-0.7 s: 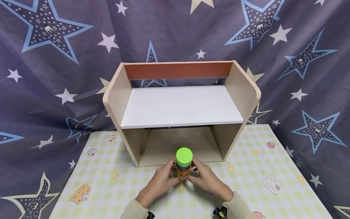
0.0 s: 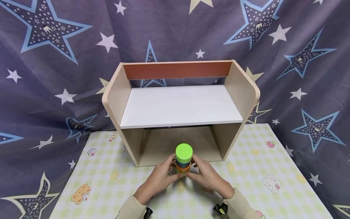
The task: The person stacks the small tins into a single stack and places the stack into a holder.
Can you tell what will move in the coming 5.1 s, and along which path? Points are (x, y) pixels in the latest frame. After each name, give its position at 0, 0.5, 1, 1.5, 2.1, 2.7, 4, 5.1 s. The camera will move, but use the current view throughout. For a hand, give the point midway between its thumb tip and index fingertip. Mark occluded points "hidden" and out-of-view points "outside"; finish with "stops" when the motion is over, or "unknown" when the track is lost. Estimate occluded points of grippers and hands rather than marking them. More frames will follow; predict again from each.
stack of green, blue and orange tins: (184, 158) (183, 156) (182, 152) (184, 149) (185, 146) (185, 141) (187, 126) (187, 110)
left hand: (177, 163) (176, 161) (175, 158) (177, 155) (178, 153) (178, 149) (179, 137) (178, 122)
right hand: (181, 164) (180, 161) (180, 159) (181, 155) (182, 154) (183, 149) (185, 137) (185, 123)

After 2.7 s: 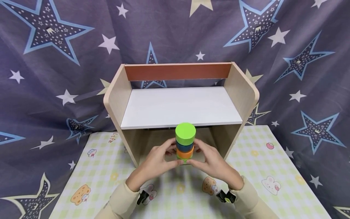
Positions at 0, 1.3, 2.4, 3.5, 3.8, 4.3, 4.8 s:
stack of green, blue and orange tins: (185, 142) (187, 127) (187, 111) (185, 100) (185, 99) (185, 96) (184, 95)
left hand: (178, 150) (179, 137) (178, 123) (178, 112) (177, 111) (175, 109) (173, 109)
right hand: (183, 149) (185, 138) (185, 124) (184, 112) (184, 111) (185, 109) (187, 107)

